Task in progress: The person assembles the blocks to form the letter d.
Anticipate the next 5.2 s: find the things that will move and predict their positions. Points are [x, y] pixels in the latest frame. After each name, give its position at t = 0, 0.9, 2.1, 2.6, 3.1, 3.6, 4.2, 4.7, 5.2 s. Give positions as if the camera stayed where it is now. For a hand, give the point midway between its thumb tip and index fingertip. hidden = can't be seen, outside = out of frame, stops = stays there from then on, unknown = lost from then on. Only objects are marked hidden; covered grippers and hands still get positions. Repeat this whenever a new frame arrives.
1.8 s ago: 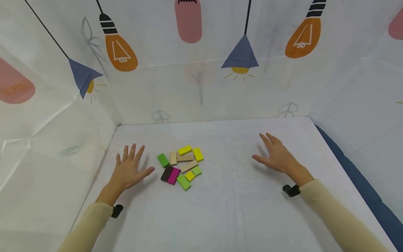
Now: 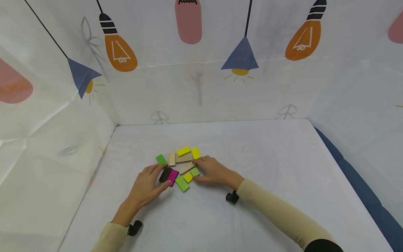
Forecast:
long plain wooden block: [184, 159] [184, 159] [186, 159] [190, 160] [189, 160] [190, 160] [194, 159] [200, 159] [208, 157]
long plain wooden block: [187, 168] [183, 167] [203, 163] [205, 163] [206, 162] [207, 162] [217, 161] [226, 169] [229, 178]
small light green square block: [195, 172] hidden [207, 178] [211, 178] stops
left hand: [167, 175] [169, 163] [182, 167] [190, 164] [191, 161] [193, 162] [196, 161] [202, 161] [210, 160]
right hand: [192, 172] [181, 168] [202, 164] [203, 165] [204, 164] [206, 163] [218, 162] [227, 171] [231, 181]

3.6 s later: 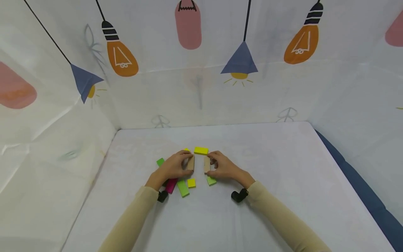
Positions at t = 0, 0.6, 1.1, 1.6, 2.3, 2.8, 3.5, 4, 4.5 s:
long plain wooden block: [191, 163] [195, 162] [201, 162] [208, 160] [216, 160] [218, 160] [222, 161] stops
long plain wooden block: [207, 165] [217, 164] [226, 172] [230, 181] [227, 183] stops
left hand: [193, 165] [196, 164] [202, 164] [211, 163] [219, 161] [221, 161] stops
right hand: [207, 166] [218, 165] [228, 174] [232, 183] [229, 186] stops

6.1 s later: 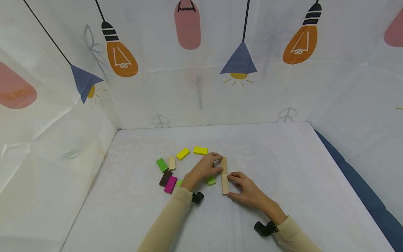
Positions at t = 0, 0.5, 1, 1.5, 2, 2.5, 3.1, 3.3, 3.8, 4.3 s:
short pale wooden block: [172, 163] [172, 163] [172, 163] [172, 163] [172, 163] [172, 162] [169, 156] [171, 153] [177, 150] [187, 149]
left hand: [224, 165] [218, 164] [205, 163] [188, 159] [175, 161] [173, 163] [170, 156] [172, 154] [179, 151] [188, 150]
right hand: [228, 188] [228, 178] [225, 176] stops

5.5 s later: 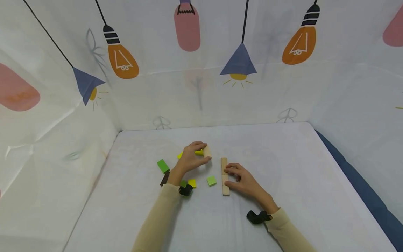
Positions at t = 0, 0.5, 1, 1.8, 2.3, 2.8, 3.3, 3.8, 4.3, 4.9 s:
short pale wooden block: [207, 152] [213, 150] [218, 149] [224, 149] stops
left hand: [209, 153] [216, 151] [222, 149] [227, 149] [226, 151] [225, 150] [224, 150] [223, 150] [208, 145] [203, 149]

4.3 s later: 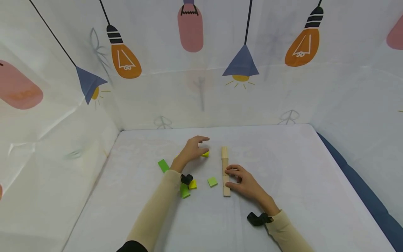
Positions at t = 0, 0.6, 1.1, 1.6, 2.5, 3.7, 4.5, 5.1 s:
yellow rectangular block: [205, 153] [206, 153] [209, 151] [209, 151] [204, 149] [211, 142] [220, 141] [224, 140]
left hand: [209, 145] [205, 150] [212, 150] [213, 151] [204, 148] [210, 142] [221, 141] [225, 141]

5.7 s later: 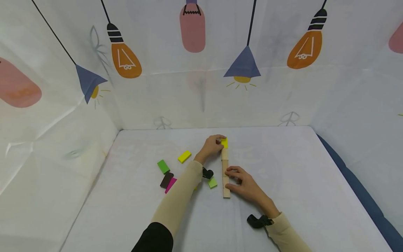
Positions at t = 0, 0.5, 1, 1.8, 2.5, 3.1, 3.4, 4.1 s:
left hand: [226, 143] [226, 144] [227, 144] [212, 152] [192, 153] [187, 152] stops

